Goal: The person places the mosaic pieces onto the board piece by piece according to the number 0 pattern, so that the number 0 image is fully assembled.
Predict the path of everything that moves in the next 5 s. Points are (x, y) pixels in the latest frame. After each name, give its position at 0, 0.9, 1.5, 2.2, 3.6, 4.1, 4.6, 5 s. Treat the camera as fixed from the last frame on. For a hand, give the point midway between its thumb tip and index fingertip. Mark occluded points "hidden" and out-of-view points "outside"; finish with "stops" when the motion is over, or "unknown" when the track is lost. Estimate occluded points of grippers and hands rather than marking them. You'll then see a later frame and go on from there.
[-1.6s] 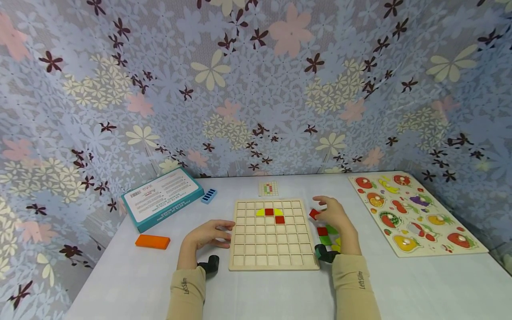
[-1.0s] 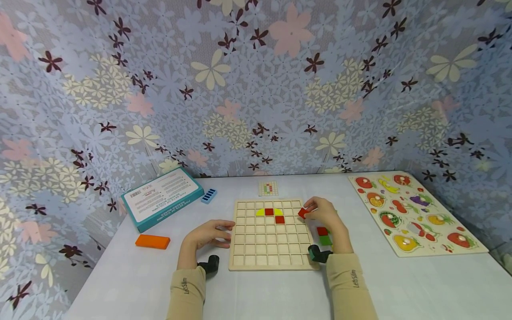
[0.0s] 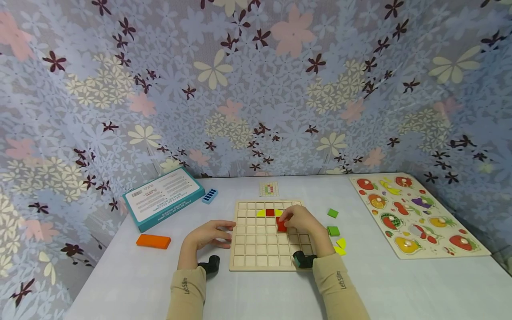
red square tile: (324, 232) (324, 232) (324, 232) (324, 232) (322, 227) (312, 224) (298, 229) (287, 234)
right hand: (289, 223) (290, 226) (292, 219) (312, 221) (323, 227) (316, 224) (302, 227) (292, 229)

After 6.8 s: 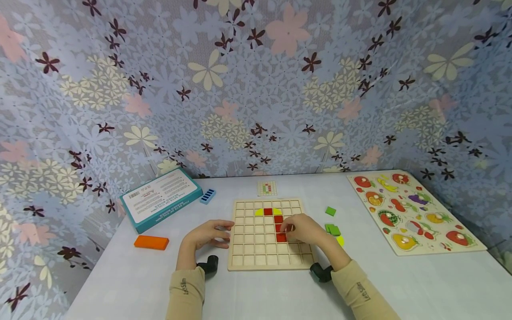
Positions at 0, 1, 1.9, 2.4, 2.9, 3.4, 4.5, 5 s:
yellow quarter-circle tile: (340, 240) (340, 240) (340, 240) (342, 243) (331, 234) (312, 232) (284, 245) (281, 247)
right hand: (290, 233) (318, 223) (342, 242) (346, 244) (335, 234) (320, 230) (289, 240) (289, 243)

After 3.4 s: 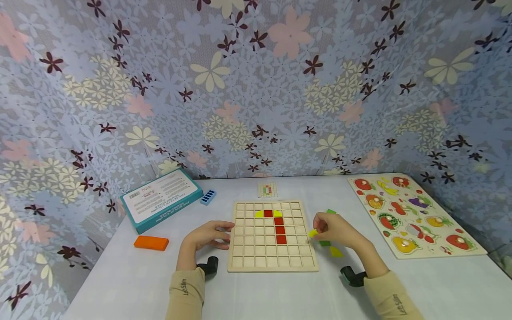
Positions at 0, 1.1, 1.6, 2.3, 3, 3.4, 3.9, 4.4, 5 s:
yellow quarter-circle tile: (313, 234) (284, 247) (281, 249) stops
right hand: (321, 232) (289, 242) (289, 245) (291, 247) (300, 236) (314, 229) (323, 226) (331, 230) (336, 231)

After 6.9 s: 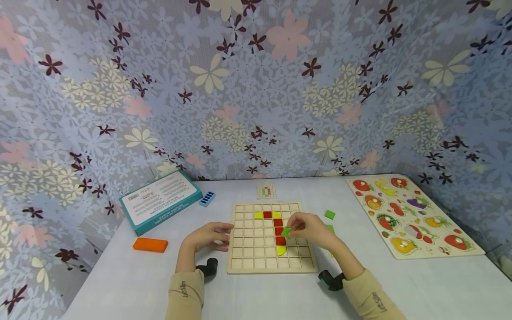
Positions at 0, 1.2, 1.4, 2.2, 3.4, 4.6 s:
green square tile: (286, 232) (270, 250) stops
right hand: (294, 231) (277, 245) (277, 246) (276, 247) (323, 244) (331, 245)

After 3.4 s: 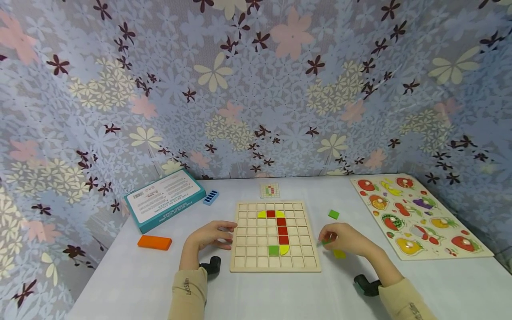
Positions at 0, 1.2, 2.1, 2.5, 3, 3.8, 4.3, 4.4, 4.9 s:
yellow quarter-circle tile: (339, 254) (333, 248) (310, 232) (297, 232) (282, 235) (264, 242) (262, 249) stops
right hand: (327, 243) (335, 245) (313, 232) (300, 230) (285, 233) (267, 240) (268, 246) (269, 248) (272, 245)

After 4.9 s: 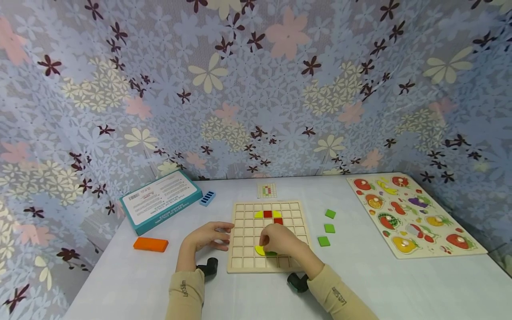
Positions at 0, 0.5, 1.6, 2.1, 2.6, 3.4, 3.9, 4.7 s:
green square tile: (330, 213) (330, 213) hidden hidden (330, 215) (327, 214) (314, 207) (288, 209)
right hand: (269, 246) (279, 229) (314, 212) (323, 211) (331, 218) (327, 211) (316, 207) (291, 208)

